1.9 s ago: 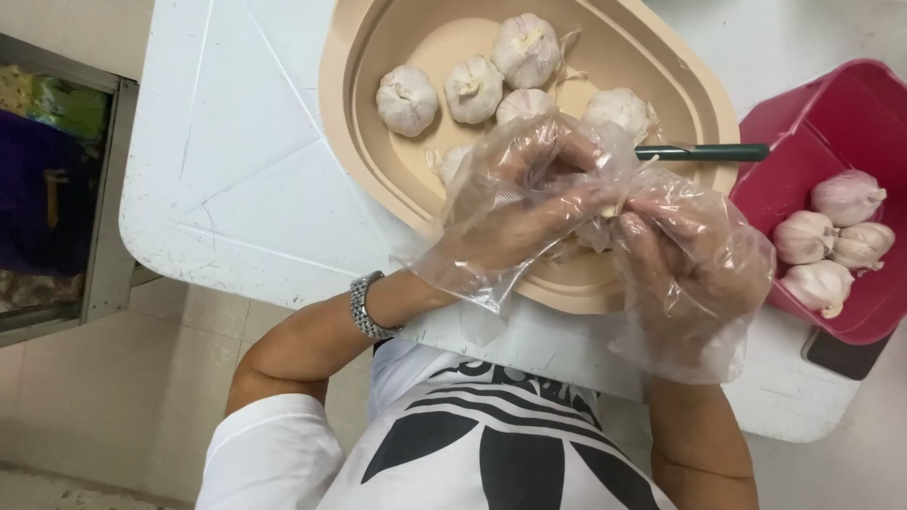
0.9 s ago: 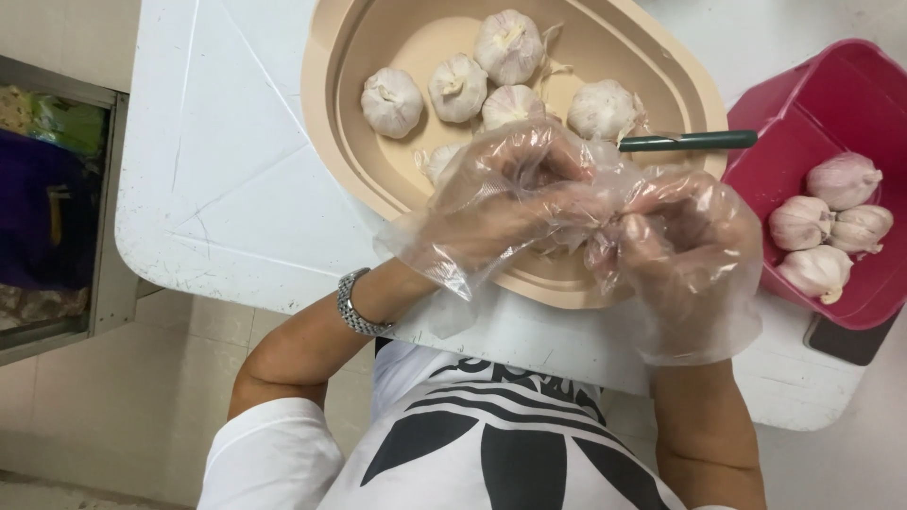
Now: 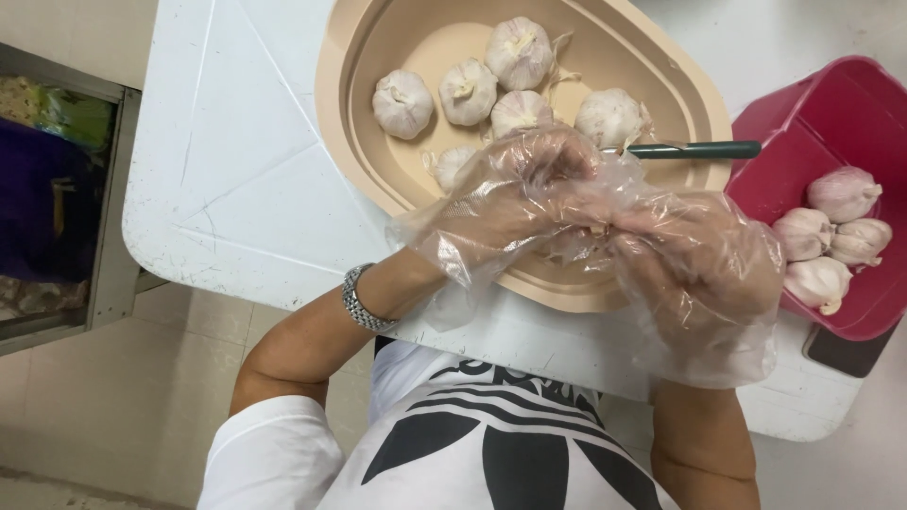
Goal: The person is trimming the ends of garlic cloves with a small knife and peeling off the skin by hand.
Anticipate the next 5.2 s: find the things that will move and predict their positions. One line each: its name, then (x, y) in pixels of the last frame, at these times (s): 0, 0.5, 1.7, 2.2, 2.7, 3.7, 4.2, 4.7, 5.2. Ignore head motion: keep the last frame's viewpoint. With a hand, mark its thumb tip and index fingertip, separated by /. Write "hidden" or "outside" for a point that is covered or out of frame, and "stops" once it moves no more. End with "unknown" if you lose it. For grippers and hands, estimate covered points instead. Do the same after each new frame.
garlic clove: (597, 228) (595, 228) (594, 219) (596, 194) (606, 205) (606, 211) (622, 212) (615, 213) (611, 218)
left hand: (585, 201)/(593, 169) (600, 202)/(584, 195) (595, 244)/(612, 185) (599, 206)/(613, 173) (597, 204)/(612, 179) (604, 217)/(612, 186) (588, 233)/(610, 194) (591, 210)/(613, 182) (600, 224)/(614, 192)
right hand: (616, 242)/(613, 218) (607, 226)/(618, 205) (657, 216)/(654, 208) (634, 215)/(644, 198) (629, 222)/(634, 203) (617, 239)/(625, 208) (640, 228)/(652, 206) (621, 221)/(636, 212) (632, 234)/(646, 211)

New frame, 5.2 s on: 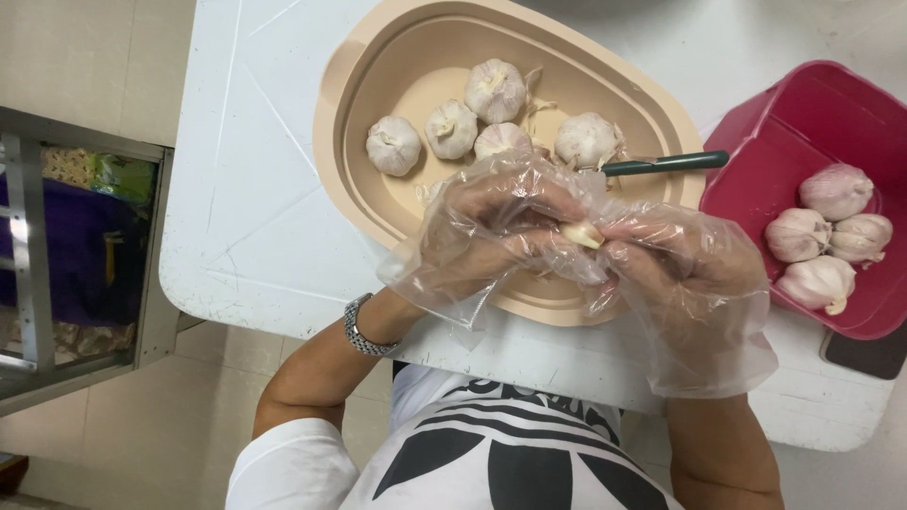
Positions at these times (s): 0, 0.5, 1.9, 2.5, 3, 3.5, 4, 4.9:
garlic clove: (581, 235) (585, 244) (579, 255) (593, 230) (573, 205) (558, 191) (572, 209) hidden
left hand: (566, 242)/(577, 212) (567, 238)/(579, 215) (551, 269)/(566, 219) (581, 238)/(596, 203) (557, 225)/(574, 193) (548, 186)/(550, 158) (559, 200)/(569, 175) (572, 229)/(568, 195)
right hand: (607, 248)/(617, 226) (600, 257)/(605, 238) (597, 277)/(626, 235) (606, 249)/(620, 242) (592, 260)/(602, 251) (577, 264)/(586, 248) (582, 228)/(600, 217) (602, 236)/(606, 215)

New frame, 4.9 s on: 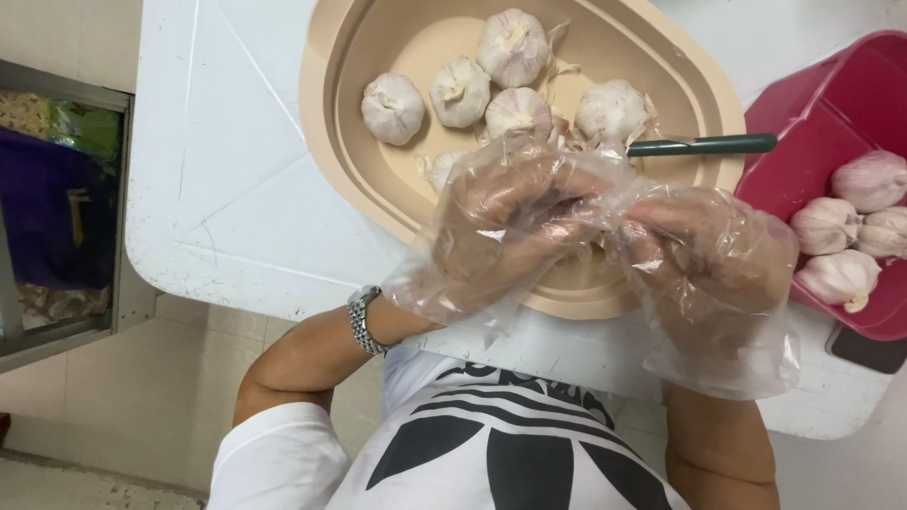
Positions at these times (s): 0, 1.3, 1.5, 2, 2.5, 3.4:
garlic clove: hidden (604, 225) (614, 219) (606, 203) (603, 208) (610, 218)
left hand: (599, 220)/(597, 181) (591, 212)/(627, 165) (589, 204)/(612, 188) (562, 202)/(583, 147) (567, 215)/(592, 174) (589, 200)/(595, 176)
right hand: (627, 226)/(637, 204) (621, 220)/(625, 205) (615, 217)/(642, 202) (622, 249)/(649, 190) (630, 215)/(643, 197) (648, 217)/(645, 211)

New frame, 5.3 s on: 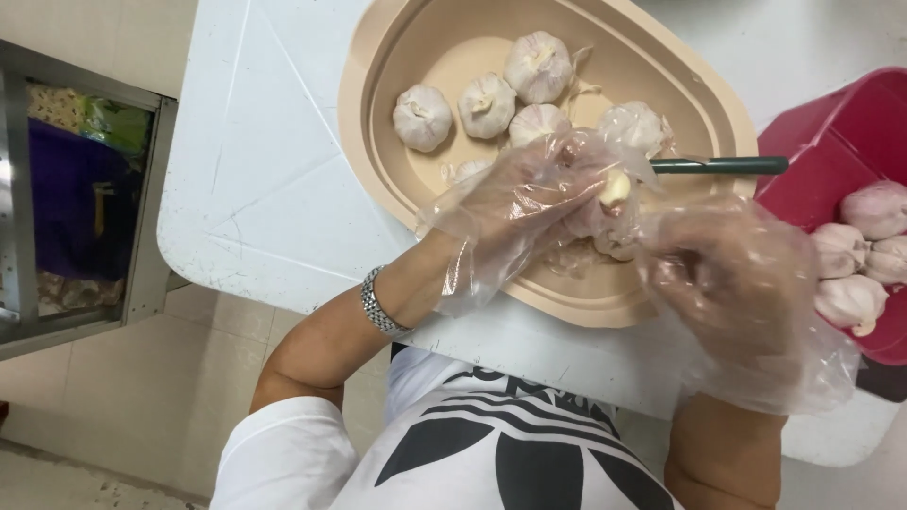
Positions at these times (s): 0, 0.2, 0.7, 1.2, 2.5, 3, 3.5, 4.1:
garlic clove: (615, 187) (621, 200) (650, 214) (635, 210) (615, 232) (629, 237) (628, 244) (615, 233)
left hand: (609, 177)/(623, 167) (609, 189)/(616, 154) (509, 240)/(552, 152) (610, 228)/(601, 165) (552, 216)/(592, 214) (603, 257)/(612, 189) (605, 256)/(604, 193) (606, 241)/(604, 202)
right hand: (653, 234)/(661, 227) (631, 234)/(654, 203) (675, 201)/(674, 194) (672, 203)/(665, 217) (650, 242)/(653, 223) (657, 229)/(693, 228) (651, 251)/(654, 230) (636, 253)/(625, 229)

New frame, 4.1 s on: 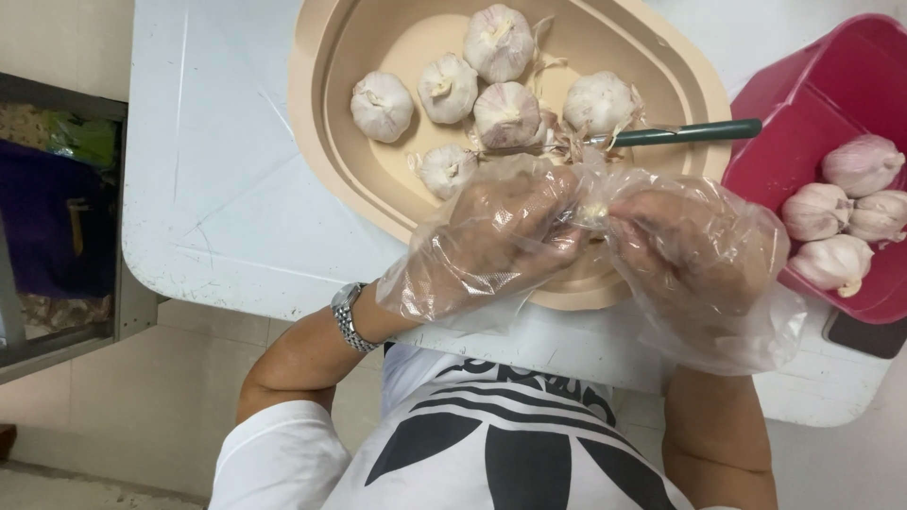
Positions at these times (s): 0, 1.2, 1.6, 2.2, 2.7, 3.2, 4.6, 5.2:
garlic clove: (594, 213) (601, 217) (592, 215) (592, 212) (602, 233) (598, 234) (596, 185) (605, 175)
left hand: (585, 221)/(577, 181) (572, 228)/(540, 170) (584, 227)/(575, 179) (567, 209)/(563, 203) (595, 229)/(604, 225) (586, 236)/(603, 212) (559, 164)/(567, 144) (594, 211)/(585, 171)
right hand: (617, 230)/(604, 207) (629, 225)/(629, 215) (648, 256)/(629, 223) (595, 210)/(617, 220) (628, 229)/(631, 221) (746, 198)/(746, 198) (561, 194)/(620, 162) (609, 187)/(650, 148)

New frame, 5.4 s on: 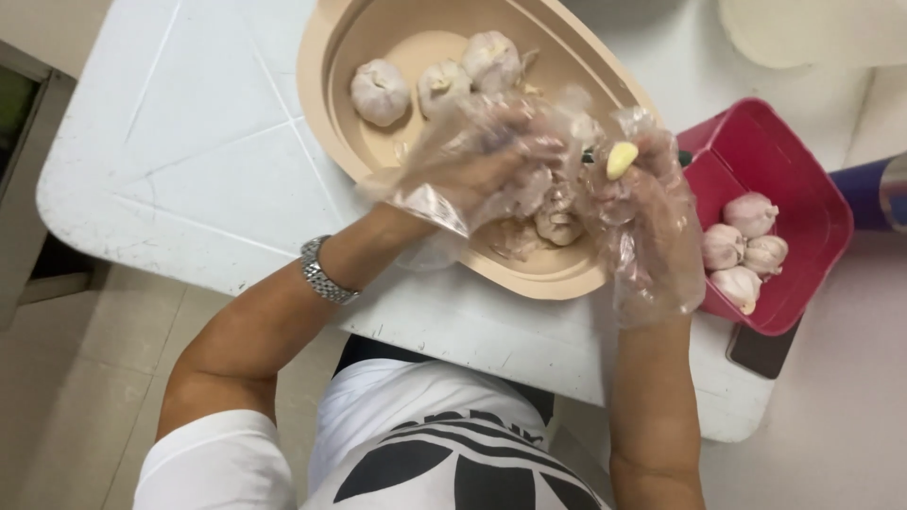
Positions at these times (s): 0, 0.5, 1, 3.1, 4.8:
garlic clove: (621, 159) (668, 154) hidden hidden hidden
left hand: (523, 172)/(547, 139) (480, 133)/(527, 123) (533, 134)/(549, 111) (469, 147)/(504, 113) (469, 101)/(447, 97)
right hand: (624, 178)/(633, 144) (685, 168)/(645, 157) outside/(896, 57) (546, 260)/(541, 203) (556, 199)/(548, 202)

